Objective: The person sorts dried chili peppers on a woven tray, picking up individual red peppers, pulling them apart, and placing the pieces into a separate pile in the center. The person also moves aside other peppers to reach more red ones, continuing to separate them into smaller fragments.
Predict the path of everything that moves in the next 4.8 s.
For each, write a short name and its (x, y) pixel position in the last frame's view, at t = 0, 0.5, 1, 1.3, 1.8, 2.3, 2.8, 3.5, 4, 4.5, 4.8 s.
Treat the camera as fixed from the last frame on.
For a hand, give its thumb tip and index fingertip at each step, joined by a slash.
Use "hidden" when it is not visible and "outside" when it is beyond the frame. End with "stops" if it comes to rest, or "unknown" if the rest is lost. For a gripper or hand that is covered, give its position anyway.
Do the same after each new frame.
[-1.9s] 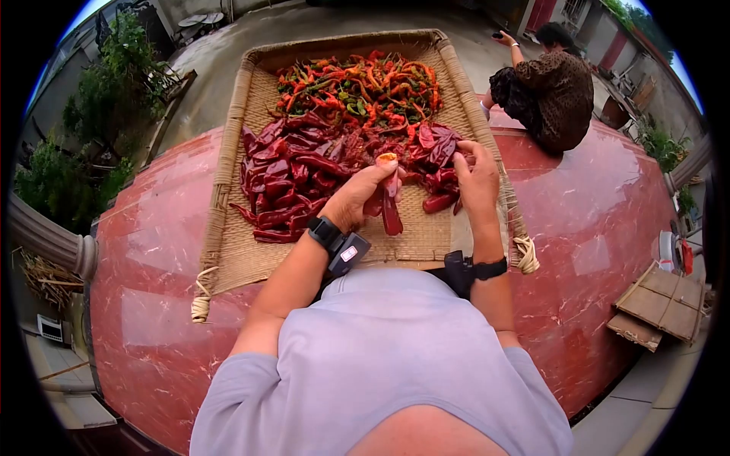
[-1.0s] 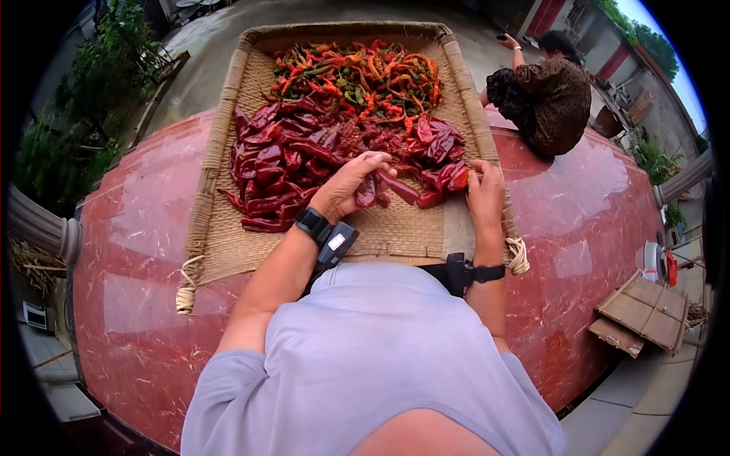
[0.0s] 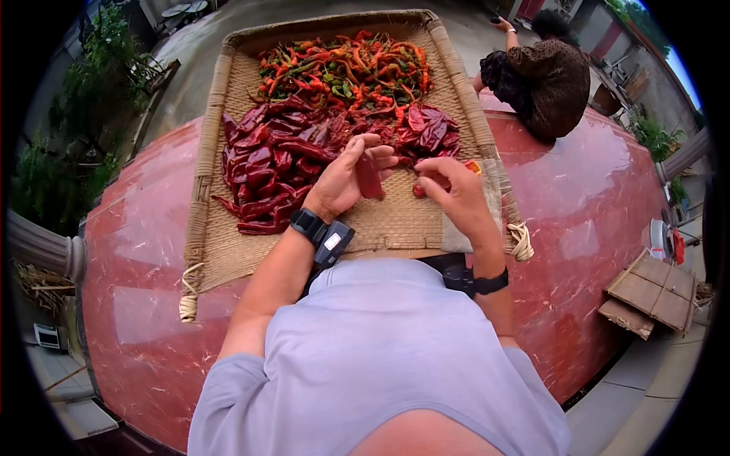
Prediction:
flat dark red pepper: (368, 177) (403, 127) (401, 113) (406, 109) hidden hidden hidden hidden hidden hidden hidden
long glossy red pepper: (306, 149) (306, 149) (311, 150) (336, 130) (423, 111) hidden hidden hidden hidden hidden hidden
dark red dried pepper: hidden hidden hidden hidden hidden (360, 144) (440, 142) (427, 136) (422, 136) (424, 137) hidden
slender dried red pepper: hidden hidden hidden hidden hidden hidden hidden hidden hidden (332, 121) (378, 128)
left hand: (357, 138)/(377, 137) (380, 144)/(382, 127) (296, 148)/(298, 135) (311, 134)/(316, 122) (309, 166)/(312, 150) (342, 149)/(344, 133) (350, 130)/(346, 122) (382, 148)/(381, 128) (314, 145)/(311, 132) (315, 135)/(310, 123) (354, 143)/(352, 130)
right hand: (423, 186)/(421, 171) (407, 129)/(421, 96) (411, 131)/(428, 97) (378, 147)/(381, 116) (436, 122)/(440, 106) (376, 151)/(378, 129) (456, 140)/(458, 136) (454, 137)/(455, 125) (441, 143)/(441, 134) (436, 138)/(435, 132) (395, 143)/(407, 108)

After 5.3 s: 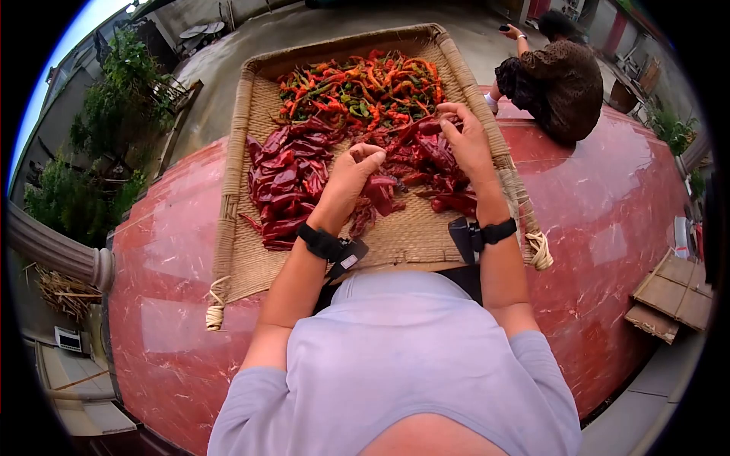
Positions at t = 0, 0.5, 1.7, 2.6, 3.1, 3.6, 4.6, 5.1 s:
wrinkled crimson pepper: (382, 192) (373, 182) (396, 184) hidden hidden hidden hidden hidden
left hand: (382, 152)/(382, 154) (363, 151)/(363, 151) (375, 161)/(373, 141) (331, 210)/(329, 186) (338, 187)/(334, 178) (374, 189)/(382, 174) (352, 185)/(346, 163) (298, 234)/(296, 210)
right hand: (445, 123)/(445, 108) (381, 170)/(373, 162) (434, 154)/(429, 143) (433, 162)/(417, 145) (429, 166)/(427, 151) (436, 163)/(435, 150) (435, 196)/(437, 190) (449, 207)/(449, 194)

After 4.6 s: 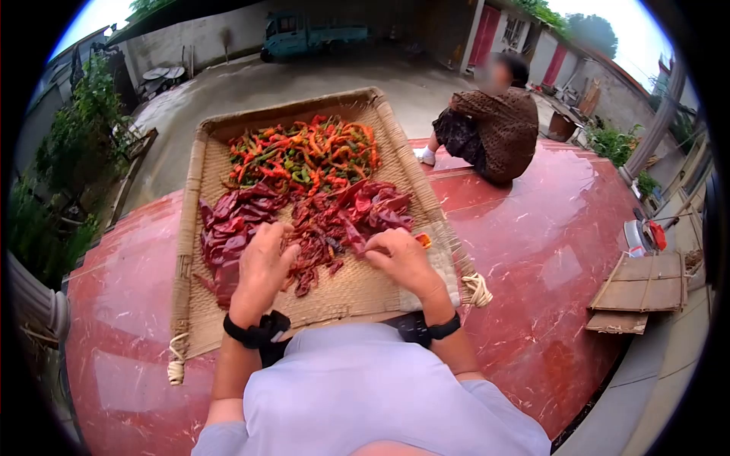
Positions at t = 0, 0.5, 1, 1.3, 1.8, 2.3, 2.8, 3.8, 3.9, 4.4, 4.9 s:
broad dark red pepper: hidden hidden hidden hidden (340, 271) (341, 237) (381, 240) hidden hidden hidden hidden
left hand: (295, 248)/(289, 229) (250, 294)/(247, 272) (253, 310)/(259, 284) (254, 305)/(264, 285) (328, 285)/(337, 266) (319, 221)/(324, 211) (365, 251)/(362, 239) (338, 243)/(347, 243) (314, 233)/(320, 230) (245, 292)/(236, 282) (250, 297)/(244, 289)
right hand: (370, 254)/(372, 248) (385, 262)/(383, 251) (380, 264)/(379, 259) (378, 265)/(377, 261) (348, 282)/(333, 256) (387, 269)/(383, 253) (402, 250)/(401, 231) (407, 240)/(410, 232) (394, 246)/(398, 237) (421, 242)/(427, 226) (412, 242)/(411, 228)

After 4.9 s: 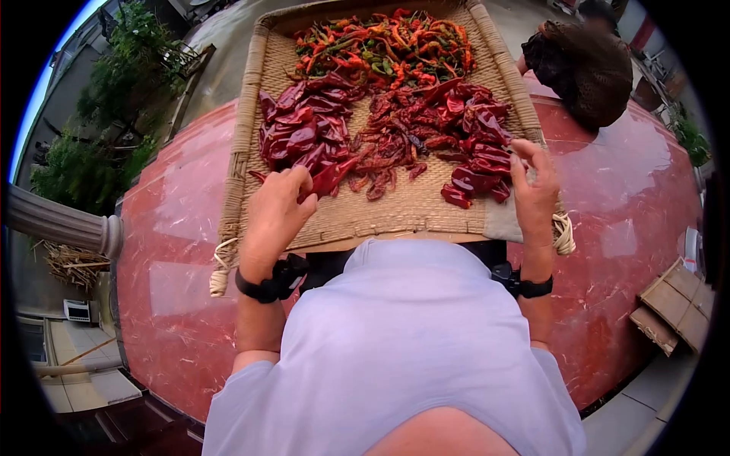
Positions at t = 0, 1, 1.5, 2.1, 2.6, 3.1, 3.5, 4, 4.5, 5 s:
tapered bright red pepper: (333, 174) (338, 172) (344, 173) (329, 179) (402, 198) (402, 198) (402, 198) (402, 198) (408, 196) (455, 152)
small shriveled red pepper: hidden hidden hidden hidden hidden (438, 140) (436, 144) (436, 158) hidden hidden
left hand: (312, 198)/(305, 188) (327, 190)/(326, 159) (322, 187)/(334, 169) (317, 193)/(334, 173) (404, 132)/(408, 128) (422, 129)/(430, 126) (418, 140)/(423, 134) (427, 145)/(434, 139) (404, 196)/(405, 180) (435, 161)/(433, 154)
right hand: (513, 159)/(515, 142) (513, 161)/(511, 150) (510, 164)/(510, 156) (502, 161)/(501, 152) (446, 171)/(447, 144) (456, 200)/(450, 187) (461, 186)/(453, 176) (447, 171)/(442, 145) (504, 138)/(507, 115) (480, 160)/(486, 134)

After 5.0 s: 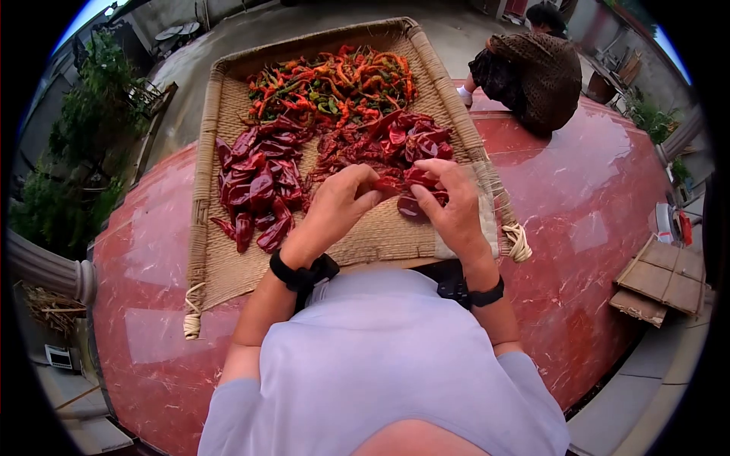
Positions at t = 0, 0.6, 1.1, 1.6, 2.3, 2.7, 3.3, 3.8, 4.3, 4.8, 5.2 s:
dried red pepper piece: hidden hidden (369, 172) (416, 117) hidden hidden hidden hidden hidden hidden hidden
dried red pepper piece: hidden hidden hidden hidden (295, 169) (369, 144) (447, 122) hidden hidden hidden hidden
dried red pepper piece: hidden hidden hidden hidden hidden hidden hidden (239, 144) (343, 166) hidden hidden
dark red dried pepper: hidden hidden hidden hidden hidden hidden hidden hidden hidden (275, 227) (316, 207)
left hand: (377, 195)/(375, 188) (362, 178)/(381, 173) (367, 185)/(368, 158) (280, 187)/(270, 168) (310, 190)/(297, 149) (342, 189)/(338, 143) (271, 177)/(267, 154) (238, 155)/(233, 139) (324, 176)/(316, 141) (273, 248)/(265, 230) (317, 223)/(313, 197)
right hand: (418, 189)/(421, 164) (444, 135)/(437, 116) (382, 175)/(376, 152) (433, 121)/(433, 106) (365, 162)/(366, 133) (368, 155)/(372, 138) (443, 125)/(471, 94) (451, 131)/(468, 114) (360, 172)/(350, 157) (379, 153)/(374, 140) (334, 207)/(324, 194)

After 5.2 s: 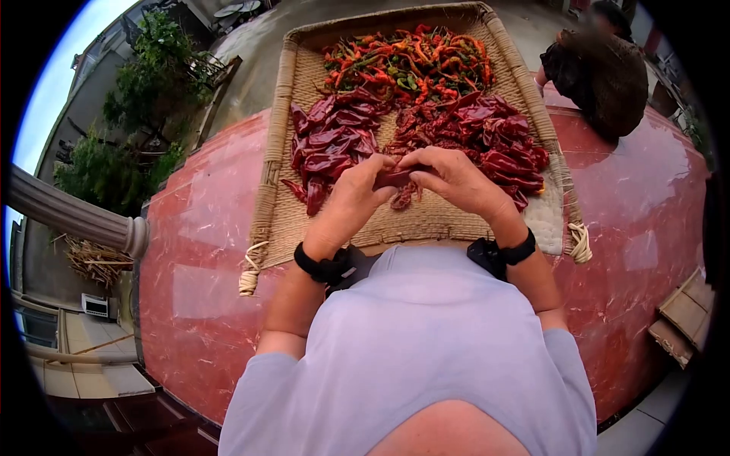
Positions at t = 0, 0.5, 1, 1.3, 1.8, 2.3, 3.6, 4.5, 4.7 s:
dark red dried pepper: (396, 177) (466, 100) hidden hidden hidden hidden hidden hidden hidden
small dried red pepper: hidden (366, 182) (403, 165) (450, 108) hidden hidden hidden hidden hidden
left hand: (394, 193)/(393, 167) (354, 188)/(364, 176) (394, 176)/(392, 168) (374, 173)/(377, 158) (372, 166)/(365, 158) (362, 191)/(357, 177) (367, 156)/(376, 137) (379, 149)/(380, 137) (379, 145)/(377, 137)
right hand: (414, 178)/(405, 165) (471, 95)/(474, 80) (410, 168)/(405, 161) (459, 112)/(463, 101) (429, 151)/(426, 129) (460, 111)/(463, 96) (449, 134)/(448, 117) (452, 113)/(455, 99) (442, 133)/(441, 117)

